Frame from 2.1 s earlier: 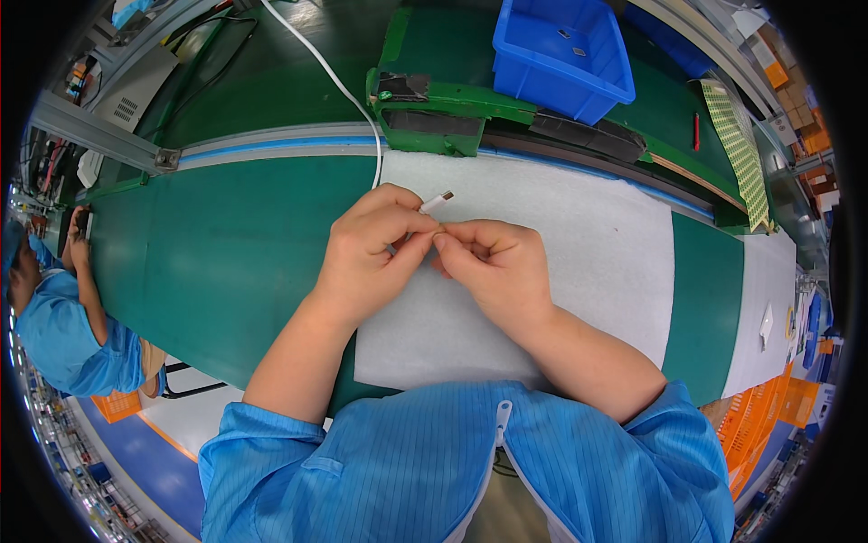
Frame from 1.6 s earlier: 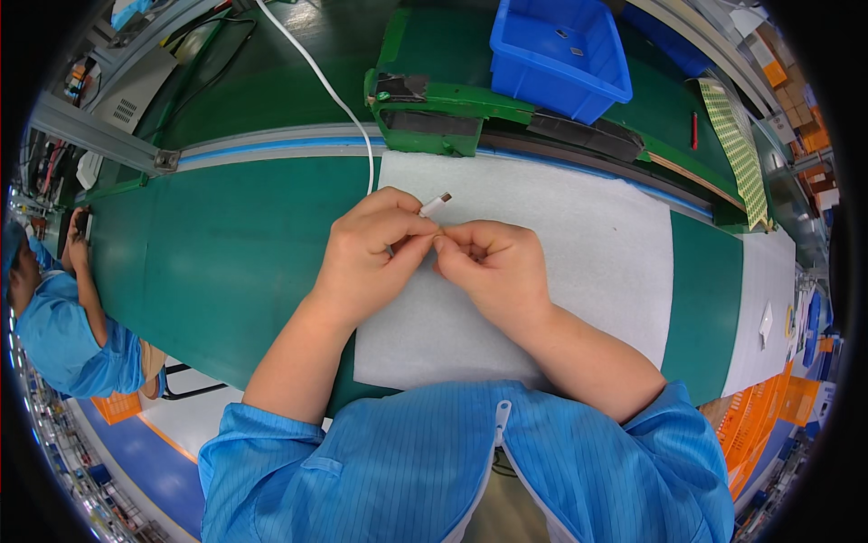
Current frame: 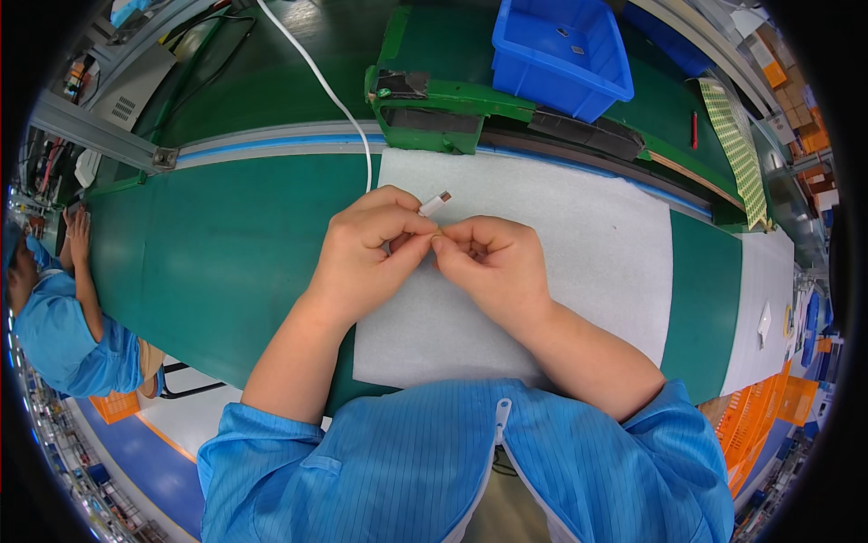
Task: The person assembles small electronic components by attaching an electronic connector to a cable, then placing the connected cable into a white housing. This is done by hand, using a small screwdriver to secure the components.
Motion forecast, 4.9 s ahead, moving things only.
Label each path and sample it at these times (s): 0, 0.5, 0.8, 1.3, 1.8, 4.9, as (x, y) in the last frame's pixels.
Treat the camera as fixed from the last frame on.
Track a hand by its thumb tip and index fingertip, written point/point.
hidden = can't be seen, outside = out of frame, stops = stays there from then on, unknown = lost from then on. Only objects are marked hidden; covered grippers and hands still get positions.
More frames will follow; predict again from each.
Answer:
white USB cable: (431, 205) (431, 205) (432, 204) (431, 206) (410, 183) (361, 222)
left hand: (425, 236)/(429, 229) (424, 237)/(427, 228) (423, 237)/(427, 227) (423, 238)/(428, 228) (412, 215)/(414, 207) unknown
right hand: (437, 246)/(436, 245) (445, 244)/(447, 253) (437, 245)/(437, 247) (443, 244)/(441, 251) (470, 218)/(453, 219) (467, 216)/(456, 233)

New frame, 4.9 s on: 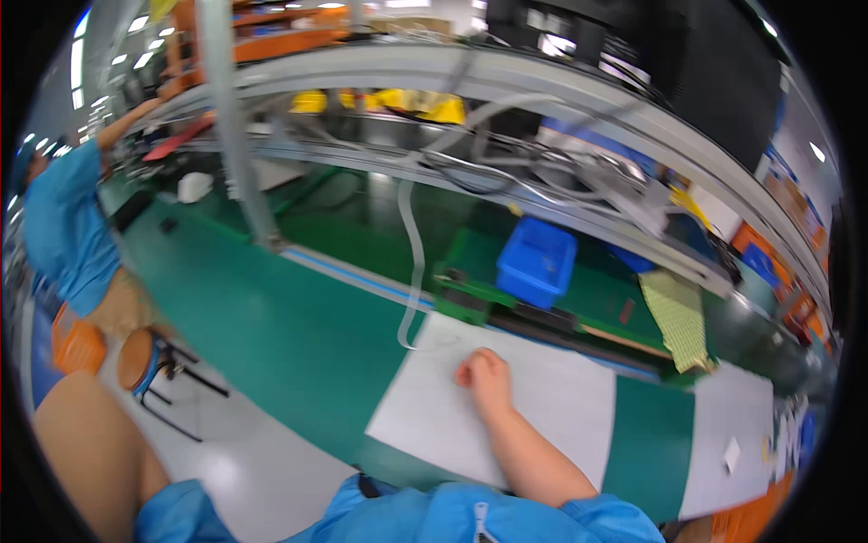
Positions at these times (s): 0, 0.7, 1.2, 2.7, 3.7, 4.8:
right hand: (474, 360)/(465, 369) (500, 346)/(494, 341) (488, 337)/(485, 343) (479, 346)/(479, 356) stops

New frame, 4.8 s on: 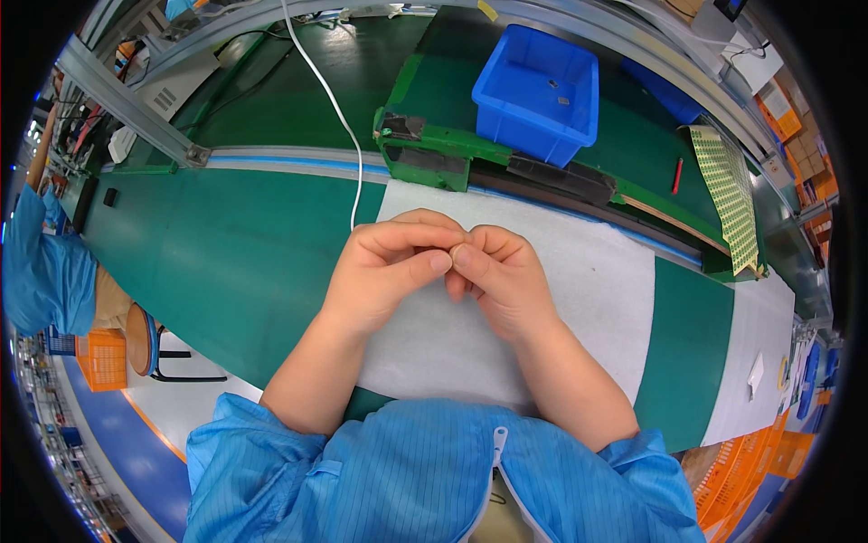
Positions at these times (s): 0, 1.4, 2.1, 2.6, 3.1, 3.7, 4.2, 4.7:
tiny electronic connector: hidden (449, 283) (467, 269) hidden hidden hidden (479, 276) (473, 273)
left hand: (441, 263)/(458, 237) (439, 296)/(450, 274) (436, 298)/(455, 270) (450, 299)/(466, 266) (457, 316)/(470, 281) (461, 320)/(473, 290) (454, 301)/(471, 280) (453, 285)/(472, 270)
right hand: (457, 244)/(460, 267) (448, 278)/(470, 295) (457, 277)/(474, 289) (462, 275)/(456, 276) (468, 293)/(442, 304) (477, 289)/(443, 303) (465, 287)/(480, 286) (466, 281)/(485, 279)

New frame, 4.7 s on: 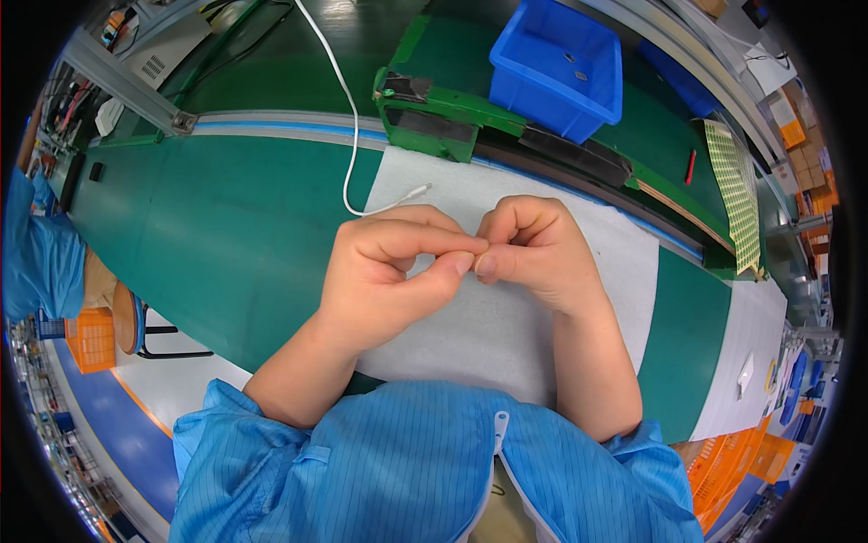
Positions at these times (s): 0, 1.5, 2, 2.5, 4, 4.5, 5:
left hand: (459, 264)/(482, 249) (461, 266)/(482, 254) (465, 264)/(483, 253) (464, 262)/(486, 249) (467, 261)/(487, 245) (467, 257)/(485, 242) (452, 250)/(465, 234)

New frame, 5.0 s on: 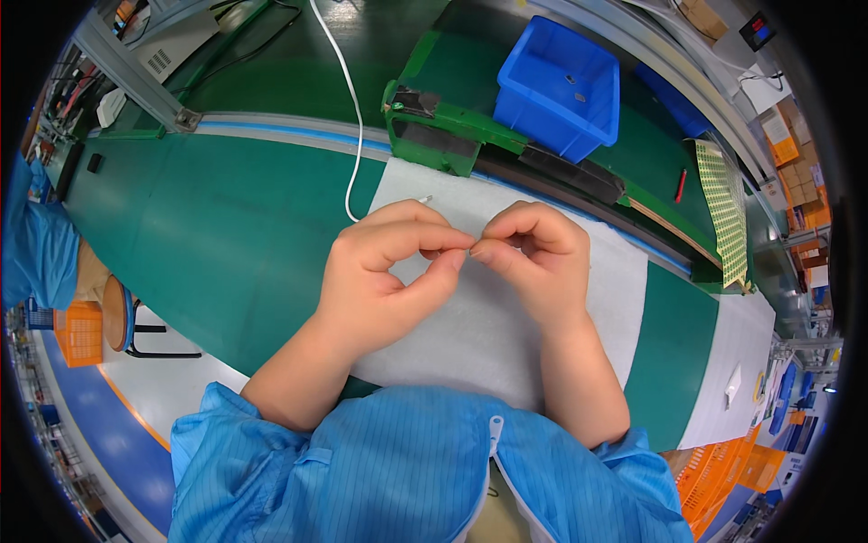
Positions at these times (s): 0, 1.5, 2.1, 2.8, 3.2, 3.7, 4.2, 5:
tiny electronic connector: (473, 247) (455, 254) (459, 253) (464, 252) (456, 253) (470, 246) (479, 248) (472, 273)
left hand: (453, 259)/(466, 243) (433, 261)/(436, 256) (456, 256)/(461, 244) (446, 260)/(440, 262) (433, 261)/(436, 260) (447, 253)/(446, 249) (456, 258)/(477, 236) (461, 283)/(457, 270)

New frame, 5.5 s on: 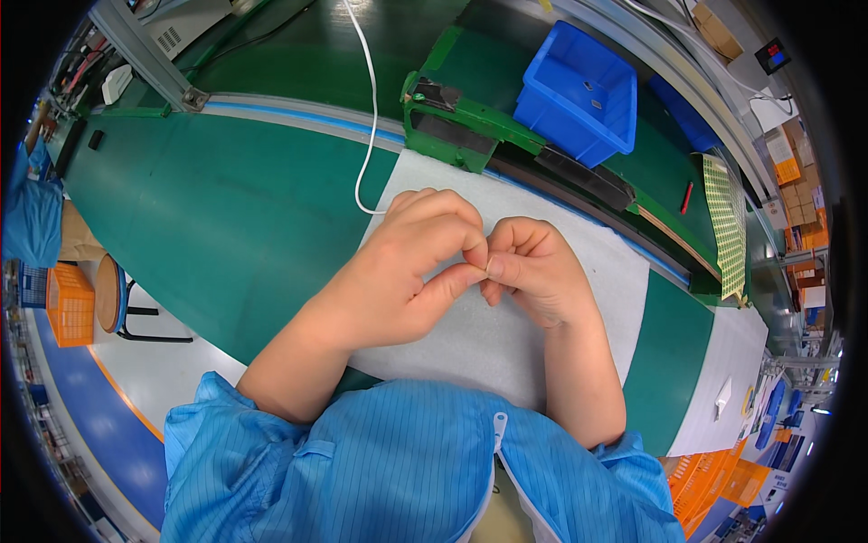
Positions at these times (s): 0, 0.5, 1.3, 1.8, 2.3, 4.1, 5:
tiny electronic connector: (486, 270) (493, 263) (495, 263) (496, 259) (498, 262) (488, 249) (488, 245)
left hand: (473, 274)/(470, 265) (482, 276)/(475, 254) (485, 271)/(480, 260) (487, 270)/(481, 251) (489, 272)/(482, 259) (463, 260)/(476, 254) (469, 254)/(482, 248)

